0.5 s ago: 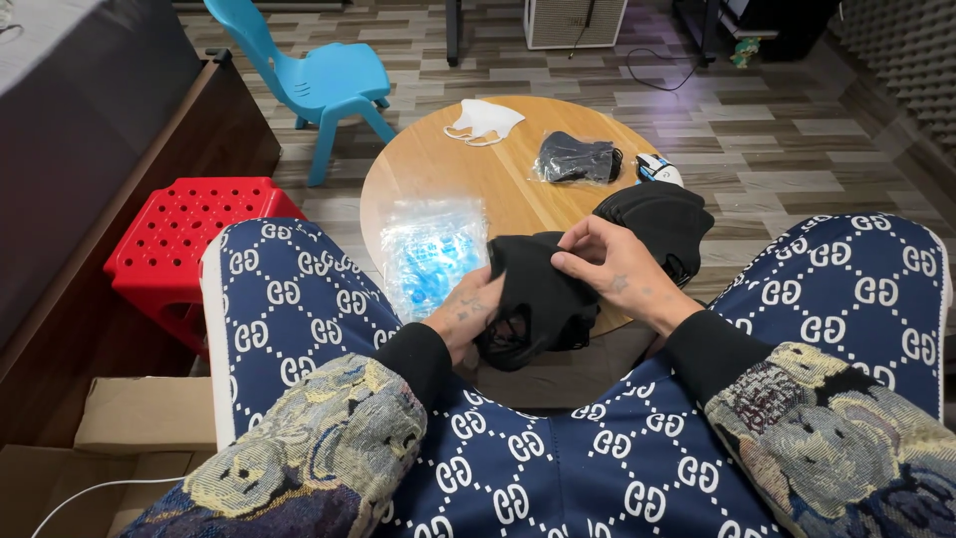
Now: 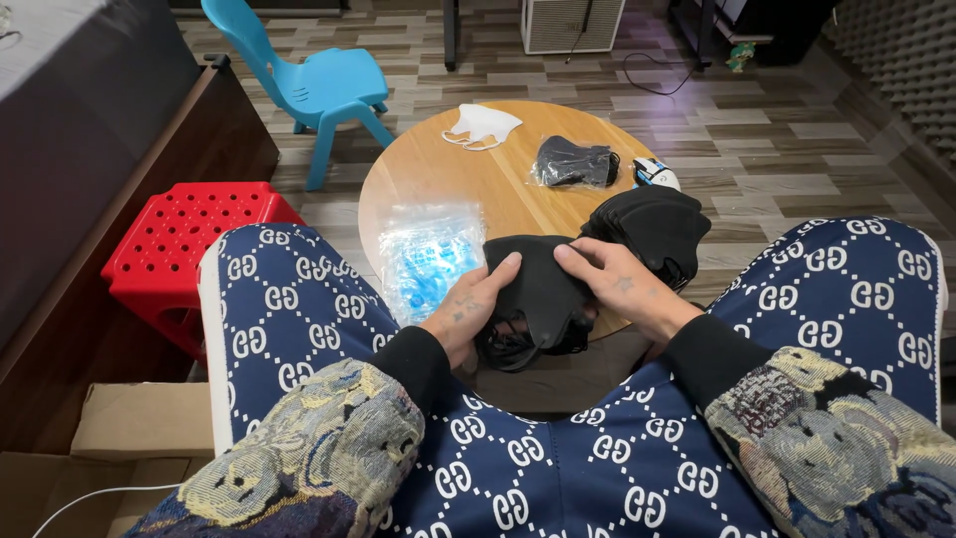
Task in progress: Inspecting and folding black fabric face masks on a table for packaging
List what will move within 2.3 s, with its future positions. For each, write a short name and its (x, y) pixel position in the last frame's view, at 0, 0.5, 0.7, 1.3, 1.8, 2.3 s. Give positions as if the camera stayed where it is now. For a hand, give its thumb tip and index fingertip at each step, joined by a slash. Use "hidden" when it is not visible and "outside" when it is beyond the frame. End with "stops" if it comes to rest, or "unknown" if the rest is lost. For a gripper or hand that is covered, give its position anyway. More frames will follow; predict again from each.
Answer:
small stack of black face masks: (535, 296) (535, 290) (536, 290) (538, 299) (494, 296) (498, 296)
left hand: (532, 251)/(531, 271) (491, 224)/(511, 222) (490, 225)/(510, 221) (536, 248)/(539, 264) (488, 267)/(487, 287) (489, 267)/(479, 284)
right hand: (555, 248)/(554, 259) (563, 238)/(553, 265) (565, 236)/(556, 265) (564, 233)/(559, 274) (579, 278)/(585, 252) (585, 291)/(605, 250)

